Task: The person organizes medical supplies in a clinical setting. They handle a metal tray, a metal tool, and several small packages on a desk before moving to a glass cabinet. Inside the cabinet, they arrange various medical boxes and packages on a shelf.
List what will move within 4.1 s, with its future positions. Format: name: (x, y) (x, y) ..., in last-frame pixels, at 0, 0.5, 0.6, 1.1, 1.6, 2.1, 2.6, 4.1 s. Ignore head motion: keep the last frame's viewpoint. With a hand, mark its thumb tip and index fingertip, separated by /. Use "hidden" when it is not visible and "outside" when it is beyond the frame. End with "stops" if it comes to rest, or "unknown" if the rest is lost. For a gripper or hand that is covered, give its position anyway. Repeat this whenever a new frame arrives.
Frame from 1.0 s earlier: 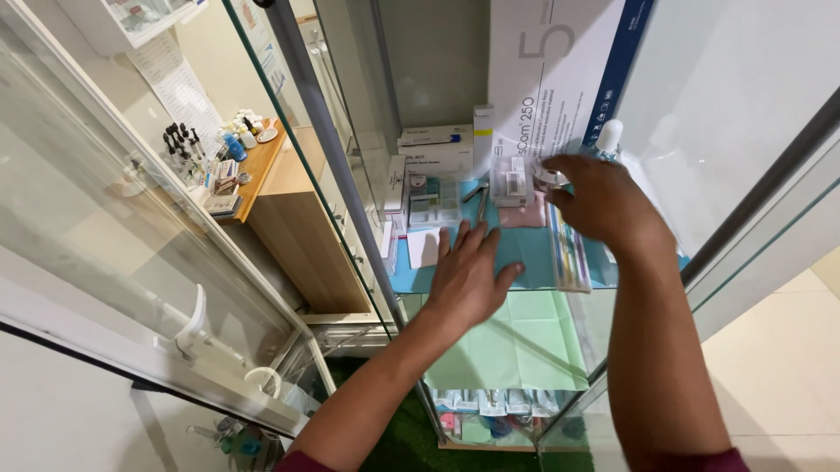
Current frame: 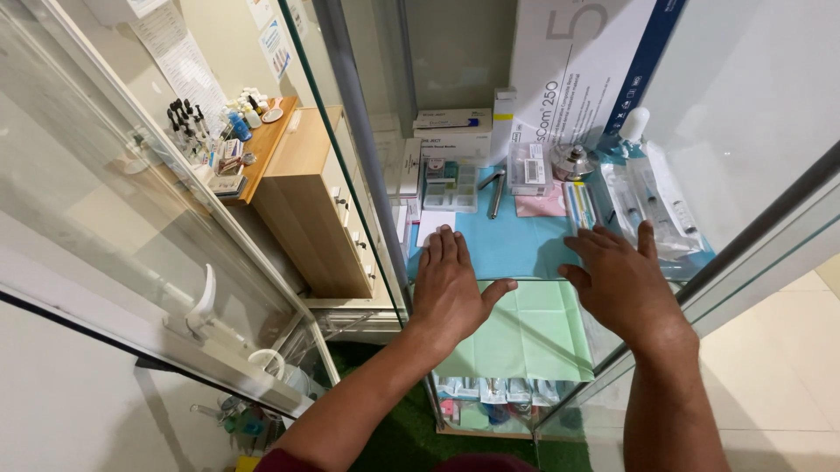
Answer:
metal dental tool: (496, 191) (496, 191) (496, 191) (496, 191) (488, 186) (481, 180) (481, 176) (479, 210)
left hand: (513, 284)/(452, 234) (516, 279)/(451, 229) (515, 278)/(451, 231) (514, 240)/(486, 217) (519, 236)/(508, 211) (520, 222)/(496, 191) (528, 212)/(505, 189) (467, 443)/(472, 421)
right hand: (567, 271)/(568, 243) (527, 270)/(526, 247) (526, 273)/(525, 249) (528, 275)/(527, 246) (531, 273)/(526, 245) (533, 273)/(529, 246) (533, 272)/(528, 245) (541, 319)/(557, 283)

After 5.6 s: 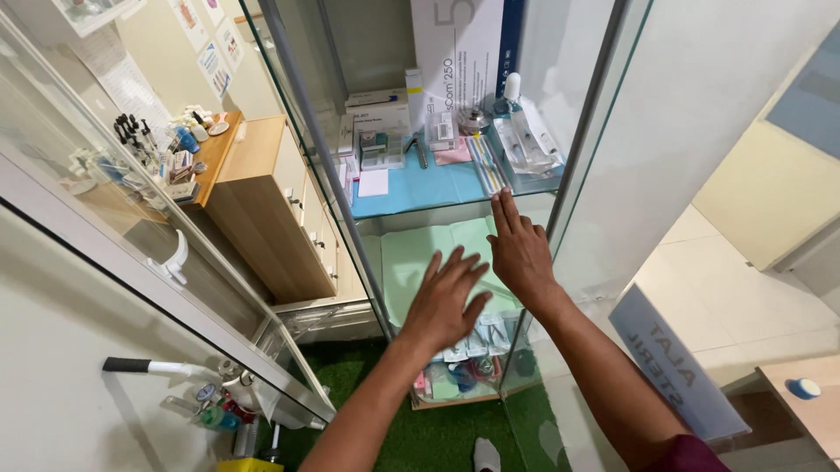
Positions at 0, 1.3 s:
left hand: (488, 292)/(485, 266) (486, 210)/(484, 175)

